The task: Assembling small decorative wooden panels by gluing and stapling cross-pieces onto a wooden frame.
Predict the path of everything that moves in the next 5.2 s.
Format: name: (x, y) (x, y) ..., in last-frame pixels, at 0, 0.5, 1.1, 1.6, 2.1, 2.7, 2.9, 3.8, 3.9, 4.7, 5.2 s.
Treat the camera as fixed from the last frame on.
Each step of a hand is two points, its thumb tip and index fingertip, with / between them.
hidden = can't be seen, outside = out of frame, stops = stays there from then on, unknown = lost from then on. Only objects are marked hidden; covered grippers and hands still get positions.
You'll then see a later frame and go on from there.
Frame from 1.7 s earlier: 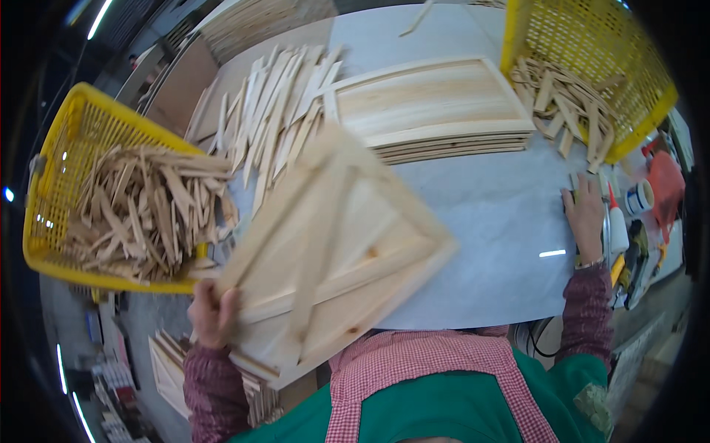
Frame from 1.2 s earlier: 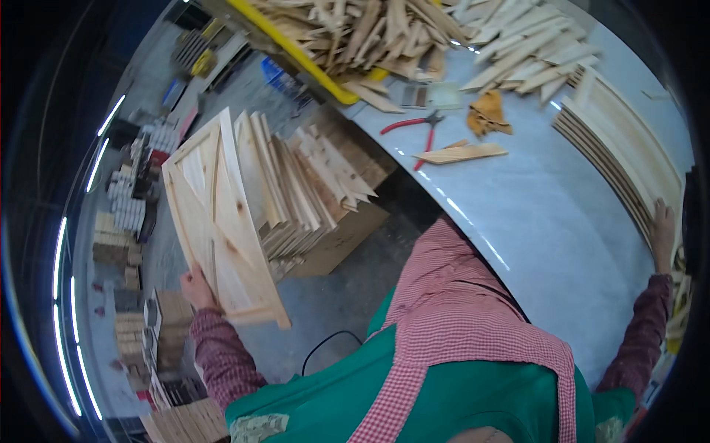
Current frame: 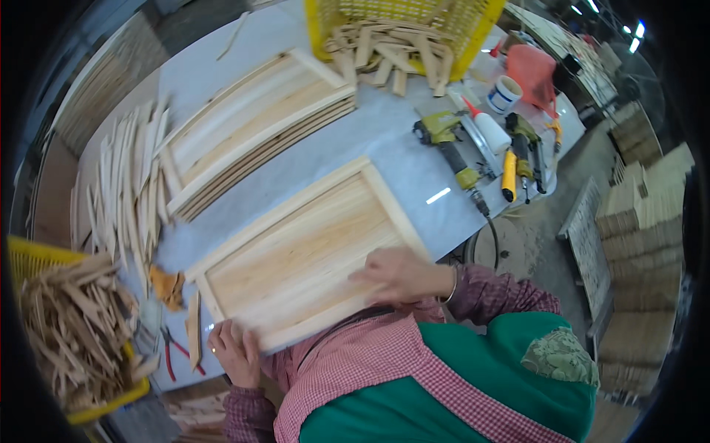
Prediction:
long wooden strip: hidden hidden (126, 204) (126, 204) (124, 191) (139, 230) (149, 226) (174, 228) (176, 231) (190, 229) (198, 216)
white glue bottle with red nozzle: (489, 130) (496, 128) (529, 113) (510, 129) (506, 134) (445, 121) (443, 137) (375, 205) (358, 225) (334, 270) (295, 237)
left hand: (241, 335)/(229, 324) (223, 303)/(218, 288) (161, 197)/(151, 196) (161, 194)/(152, 193) (141, 210)/(149, 214) (149, 262)/(157, 236) (161, 262)/(171, 232) (175, 242)/(204, 222) (171, 229)/(191, 209) (172, 208)/(190, 188) (193, 219)/(213, 196)
right hand: (373, 297)/(356, 274) (500, 139)/(509, 123) (539, 131)/(545, 111) (535, 128)/(524, 123) (527, 130)/(509, 121) (472, 113)/(479, 65) (478, 128)/(473, 85) (409, 204)/(403, 127) (388, 240)/(391, 136) (361, 312)/(394, 183) (320, 279)/(358, 164)

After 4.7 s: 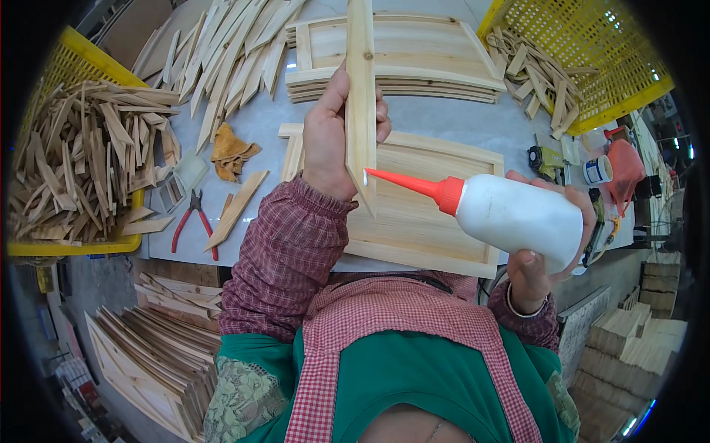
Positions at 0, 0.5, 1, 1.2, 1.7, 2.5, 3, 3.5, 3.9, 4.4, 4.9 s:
long wooden strip: (361, 100) (386, 94) (399, 105) (405, 105) (403, 121) (410, 186) (393, 194) (402, 197) stops
white glue bottle with red nozzle: (508, 216) (522, 171) (544, 83) (557, 58) (572, 51) (516, 178) (520, 177) (522, 176) (524, 175) (525, 173) (530, 176)
left hand: (341, 70)/(372, 66) (364, 93)/(396, 88) (364, 131)/(396, 115) (362, 143)/(395, 126) (351, 173)/(380, 154) (351, 209)/(368, 188) (360, 206)/(376, 190) (371, 214)/(378, 194) (365, 212)/(367, 190) (247, 205)/(234, 190) (151, 232)/(143, 217)
right hand: (520, 260)/(571, 182) (509, 216)/(586, 157) (536, 103)/(592, 77) (550, 69)/(597, 53) (579, 53)/(609, 54) (542, 183)/(524, 171) (541, 181)/(525, 168) unknown

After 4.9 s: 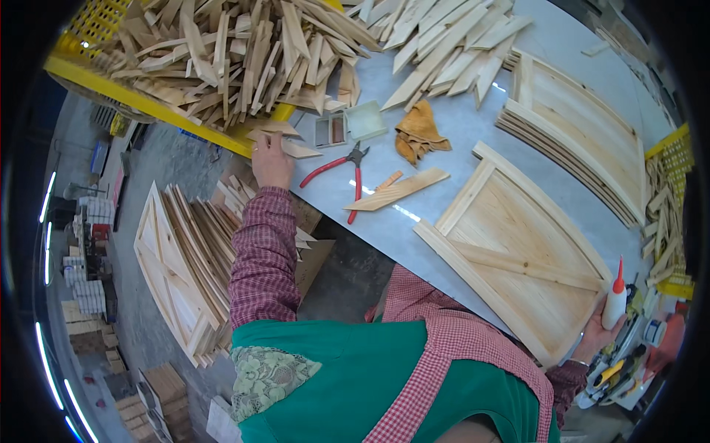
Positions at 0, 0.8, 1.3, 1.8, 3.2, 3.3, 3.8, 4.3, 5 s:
short wooden strip with knot: (288, 146) (326, 144) (484, 195) (535, 213) (524, 243) (500, 237) (487, 229) (504, 215) (500, 216)
white glue bottle with red nozzle: (615, 303) (614, 299) (637, 315) (598, 337) (633, 271) (624, 285) (606, 299) (598, 297) (600, 298)
left hand: (280, 150)/(280, 132) (313, 131)/(326, 118) (464, 157)/(492, 168) (522, 170)/(538, 196) (524, 218)/(533, 209) (504, 216)/(503, 195) (494, 217)/(482, 200) (510, 200)/(494, 182) (521, 190)/(497, 157)
right hand: (624, 314)/(620, 298) (625, 311)/(620, 295) (643, 333)/(666, 313) (598, 373)/(642, 316) (644, 288)/(652, 272) (639, 299)/(640, 281) (620, 310)/(618, 292) (612, 312)/(611, 289) (613, 313)/(613, 289)

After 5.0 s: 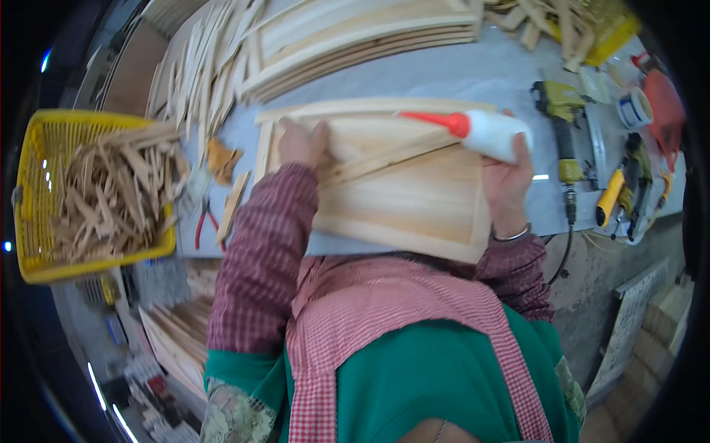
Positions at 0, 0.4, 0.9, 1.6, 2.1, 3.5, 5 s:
short wooden strip with knot: (324, 161) hidden hidden (317, 139) stops
short wooden strip: hidden (484, 7) outside (443, 109) (434, 141) (336, 125) (396, 199)
white glue bottle with red nozzle: (490, 134) (529, 155) (556, 169) (579, 207) (580, 255) (470, 233) (613, 128)
left hand: (322, 126)/(285, 124) (436, 59)/(425, 49) (480, 28)/(472, 14) (423, 160)/(430, 137) (414, 126)/(438, 120) (321, 108)/(345, 121) (364, 214)/(375, 190)
right hand: (522, 133)/(505, 111) (564, 164)/(547, 133) (591, 181)/(568, 147) (611, 224)/(599, 182) (608, 276)/(603, 239) (457, 272)/(540, 194) (614, 134)/(627, 131)

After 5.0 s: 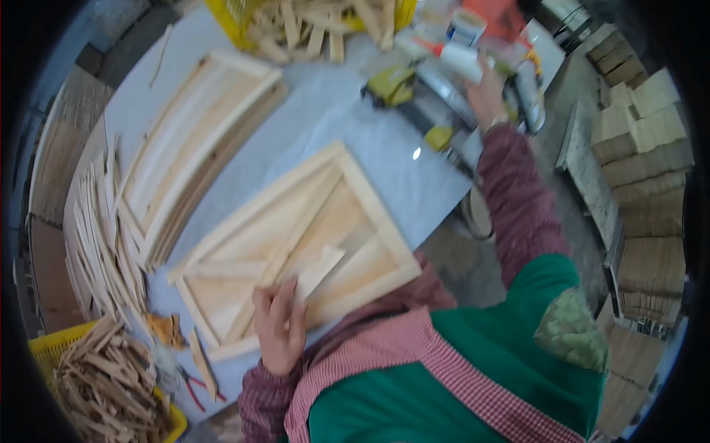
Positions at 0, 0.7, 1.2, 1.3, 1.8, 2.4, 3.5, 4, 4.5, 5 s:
framed wooden panel: (291, 253) (291, 253) (287, 252) (287, 254) (286, 255) (284, 261) (285, 272) stops
short wooden strip: (314, 277) (348, 268) (347, 261) (345, 261) (343, 260) (327, 263) stops
olive-green pneumatic nail gun: (405, 97) (405, 97) (405, 97) (405, 97) (405, 97) (405, 97) (405, 97) (405, 97) (405, 97) (411, 82)
left hand: (299, 305)/(293, 281) (326, 283)/(336, 260) (332, 274)/(341, 250) (334, 273)/(342, 249) (340, 275)/(345, 249) (210, 318)/(199, 312) (273, 324)/(260, 323) stops
right hand: (463, 65)/(473, 52) (393, 228)/(389, 207) (390, 247)/(387, 206) (390, 249)/(386, 204) (390, 247)/(388, 201) (391, 241)/(389, 197) (383, 231)/(376, 190) (304, 278)/(297, 245) (413, 156)/(420, 122) (423, 111)/(427, 76)

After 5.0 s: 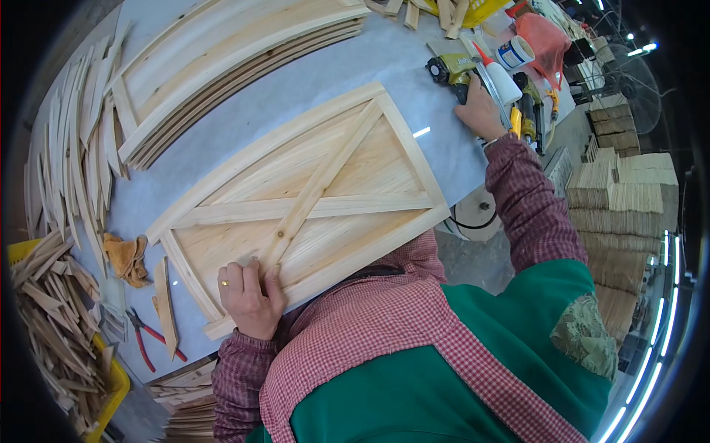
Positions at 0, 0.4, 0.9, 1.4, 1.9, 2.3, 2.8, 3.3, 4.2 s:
olive-green pneumatic nail gun: (457, 75) (453, 93) (418, 103) (341, 203) (290, 278) (261, 302) (361, 234) (468, 209) (473, 195)
left hand: (268, 270)/(256, 264) (268, 270)/(257, 263) (269, 271)/(259, 265) (273, 267)/(260, 262) (258, 315)/(231, 299) (256, 313)/(234, 297) (245, 303)/(224, 290) (235, 303)/(225, 296) (268, 241)/(250, 212)
right hand: (462, 102)/(475, 77) (449, 120)/(457, 123) (413, 135)/(430, 144) (350, 251)/(357, 235) (319, 317)/(310, 291) (296, 334)/(291, 301) (379, 282)/(385, 254) (464, 259)/(462, 240) (463, 234)/(457, 218)

